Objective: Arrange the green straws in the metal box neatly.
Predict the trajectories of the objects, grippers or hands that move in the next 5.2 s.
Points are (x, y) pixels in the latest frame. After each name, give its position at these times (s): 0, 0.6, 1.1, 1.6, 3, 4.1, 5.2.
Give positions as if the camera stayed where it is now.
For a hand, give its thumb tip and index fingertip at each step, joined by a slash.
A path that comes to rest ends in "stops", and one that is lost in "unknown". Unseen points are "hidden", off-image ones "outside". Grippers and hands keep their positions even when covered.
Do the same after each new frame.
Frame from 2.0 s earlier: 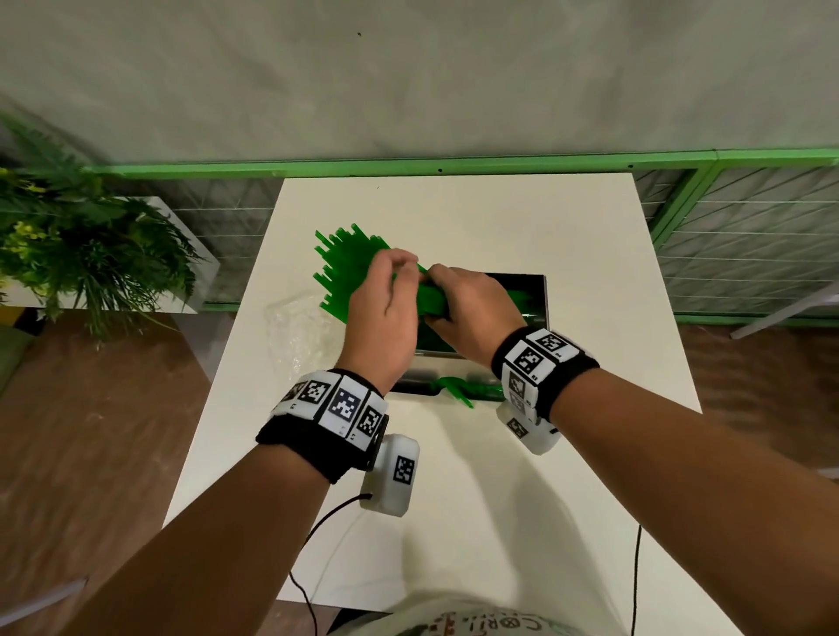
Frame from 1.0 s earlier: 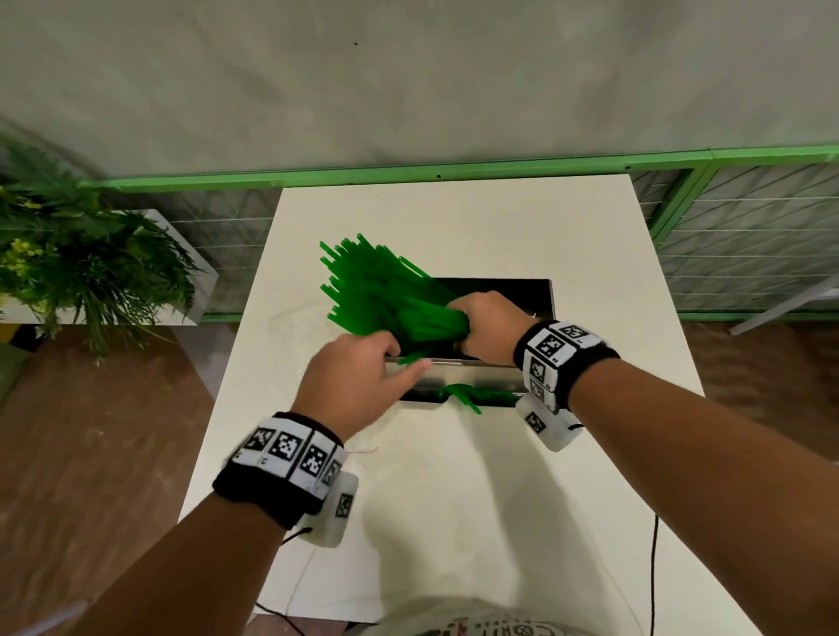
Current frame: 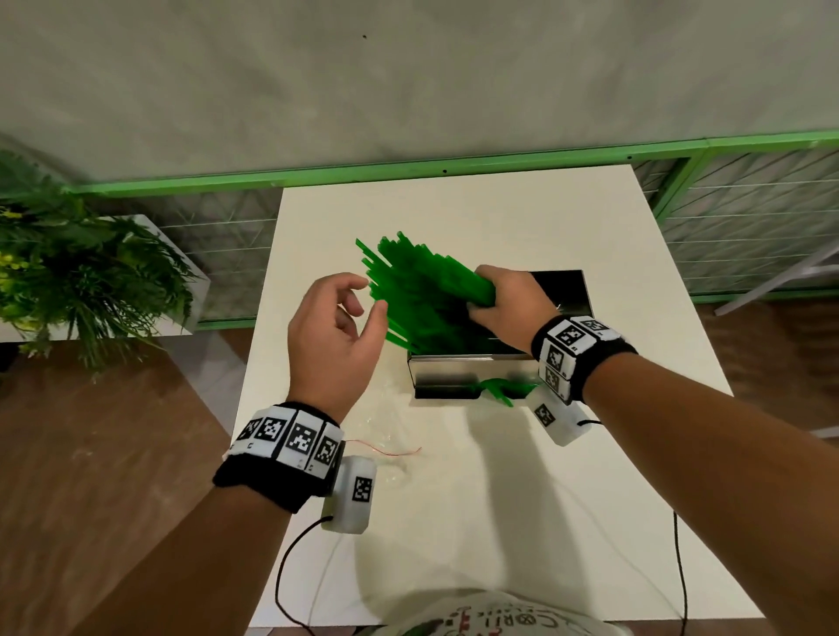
bundle of green straws: (433, 296) (433, 302) (426, 299) (426, 297) (432, 276) (439, 301) (459, 309)
left hand: (378, 302)/(367, 285) (453, 370)/(372, 307) (443, 332)/(413, 313) (447, 347)/(422, 301) (463, 320)/(439, 276) (422, 263)/(413, 284) (425, 345)/(412, 359)
right hand: (472, 308)/(472, 298) (494, 328)/(483, 306) (478, 348)/(467, 289) (466, 338)/(457, 293) (454, 326)/(455, 275) (482, 344)/(472, 277) (578, 278)/(572, 270)

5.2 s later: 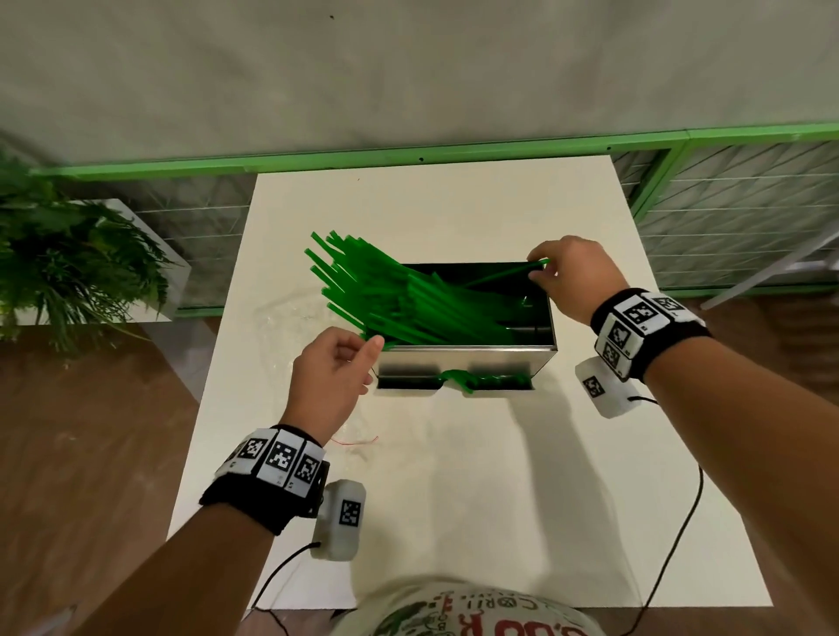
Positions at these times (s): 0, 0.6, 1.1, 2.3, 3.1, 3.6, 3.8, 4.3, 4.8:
bundle of green straws: (413, 299) (413, 299) (392, 295) (401, 300) (295, 199) (416, 171) (435, 141) (534, 155) (411, 289)
left hand: (376, 336)/(365, 349) (328, 291)/(306, 293) (360, 240)/(338, 248) (324, 261)/(312, 254) (78, 87)/(111, 59) (407, 308)/(380, 272) (409, 288)/(410, 290) (353, 274)/(360, 282) (320, 262)/(326, 260)
right hand: (538, 270)/(533, 261) (583, 216)/(570, 207) (445, 303)/(430, 291) (460, 328)/(464, 289) (265, 214)/(278, 201) (375, 142)/(398, 127) (387, 88)/(413, 75) (488, 173)/(514, 165) (445, 307)/(447, 291)

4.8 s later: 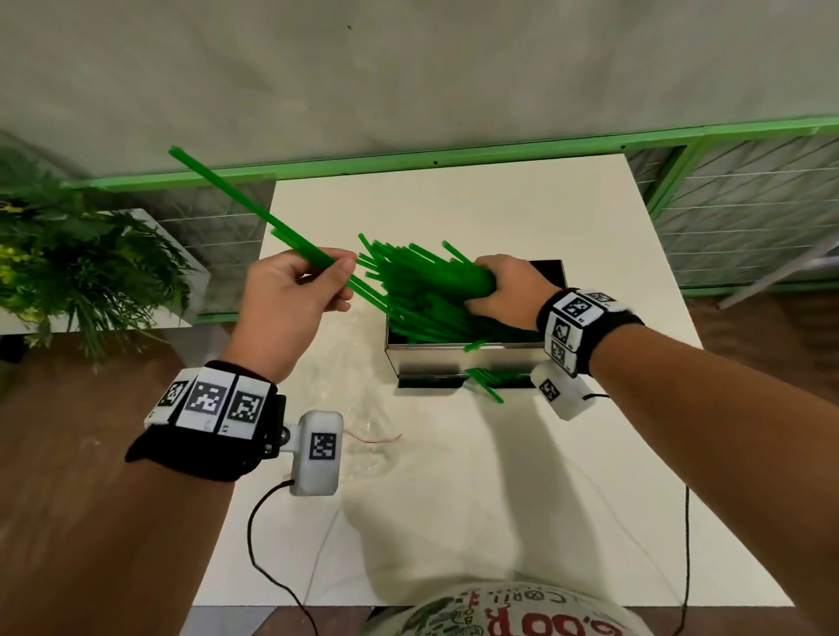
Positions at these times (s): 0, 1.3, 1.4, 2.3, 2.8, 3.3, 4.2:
bundle of green straws: (433, 288) (469, 301) (477, 301) (446, 292) (449, 292) (443, 290) (449, 284)
left hand: (347, 262)/(354, 260) (470, 277)/(459, 272) (477, 281)/(465, 275) (454, 340)/(421, 284) (395, 296)/(384, 276) (402, 332)/(391, 331) (419, 322)/(410, 330)
right hand: (466, 305)/(468, 289) (517, 313)/(514, 271) (508, 309)/(502, 273) (499, 295)/(486, 277) (475, 361)/(486, 342) (458, 362)/(462, 340) (463, 356)/(463, 313)

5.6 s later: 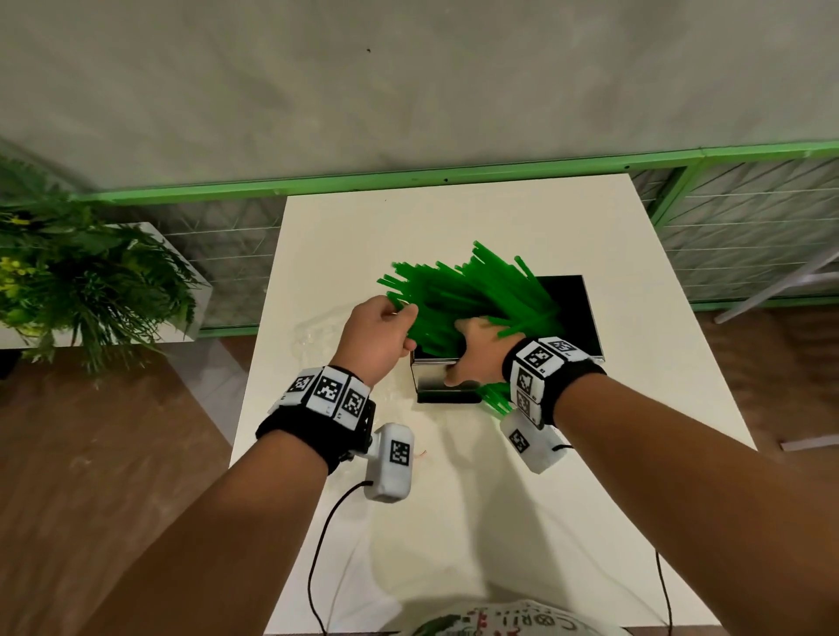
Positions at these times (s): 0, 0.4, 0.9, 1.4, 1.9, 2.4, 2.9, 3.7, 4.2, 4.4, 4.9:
bundle of green straws: (465, 299) (462, 298) (430, 266) (433, 250) (410, 208) (413, 208) (438, 142) (482, 259) (457, 300) (478, 299) (510, 313)
left hand: (410, 305)/(407, 320) (414, 297)/(402, 311) (382, 296)/(377, 276) (469, 328)/(461, 326) (442, 268)/(448, 261) (437, 287)/(444, 277) (457, 225)/(454, 211) (498, 315)/(500, 291) (429, 253)/(383, 246) (476, 250)/(427, 223) (489, 264)/(471, 251)
right hand: (443, 386)/(456, 351) (399, 360)/(421, 331) (393, 276)/(411, 270) (382, 265)/(412, 252) (362, 281)/(386, 214) (354, 248)/(384, 212) (364, 125)/(406, 93) (463, 281)/(480, 273) (450, 329)/(478, 290) (456, 325)/(488, 280) (647, 328)/(655, 299)

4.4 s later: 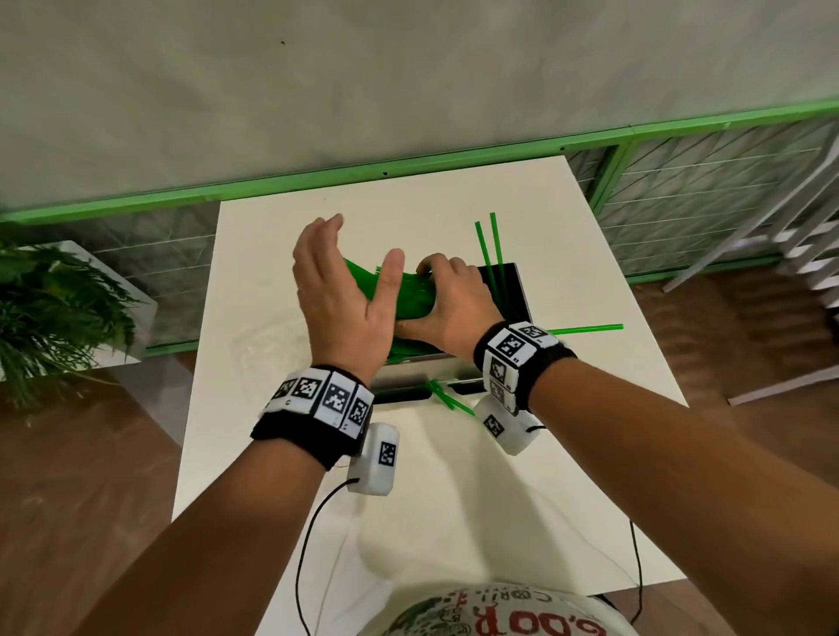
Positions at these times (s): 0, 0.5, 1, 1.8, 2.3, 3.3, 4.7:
bundle of green straws: (404, 299) (440, 309) (442, 313) (415, 300) (421, 313) (421, 305) (422, 314)
few loose green straws: (451, 399) (451, 399) (451, 399) (451, 399) (451, 399) (451, 399) (435, 389)
left hand: (391, 250)/(343, 226) (412, 262)/(399, 249) (415, 278)/(382, 228) (437, 332)/(434, 320) (354, 287)/(353, 293) (423, 312)/(404, 296) (416, 374)/(420, 293)
right hand: (385, 327)/(420, 276) (566, 313)/(576, 283) (530, 393)/(499, 364) (460, 320)/(488, 333) (489, 302)/(521, 316) (475, 316)/(464, 288) (440, 403)/(445, 398)

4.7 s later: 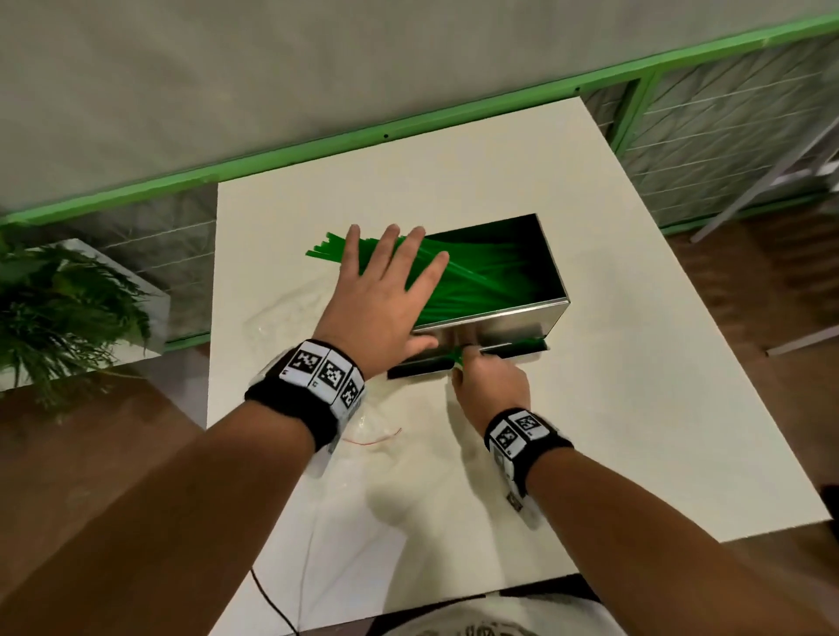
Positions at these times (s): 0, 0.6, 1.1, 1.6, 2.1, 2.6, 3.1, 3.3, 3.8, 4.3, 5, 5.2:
bundle of green straws: (439, 275) (438, 275) (445, 272) (424, 274) (414, 278) (420, 278) (408, 276) (406, 278) (412, 279) (413, 281) stops
few loose green straws: (458, 358) (465, 356) (572, 393) (449, 115) (433, 227) (430, 241) hidden hidden hidden hidden hidden hidden
left hand: (437, 342)/(434, 254) (438, 338)/(429, 252) (450, 315)/(428, 242) (374, 299)/(323, 232) (345, 274)/(307, 213) (369, 257)/(356, 196) (346, 275)/(336, 218) (346, 252)/(347, 243) (367, 238)/(360, 245) (381, 215)/(368, 252) (421, 243)/(423, 242) (416, 237)/(420, 240)
right hand: (464, 372)/(468, 367) (497, 382)/(487, 380) (659, 435)/(650, 440) (498, 249)/(510, 251) (492, 293)/(502, 296) (500, 293)/(490, 285) (477, 285)/(457, 253) (470, 285)/(456, 253) (456, 299)/(454, 246) (453, 300)/(450, 244) (452, 304)/(426, 247) (451, 300)/(444, 234)

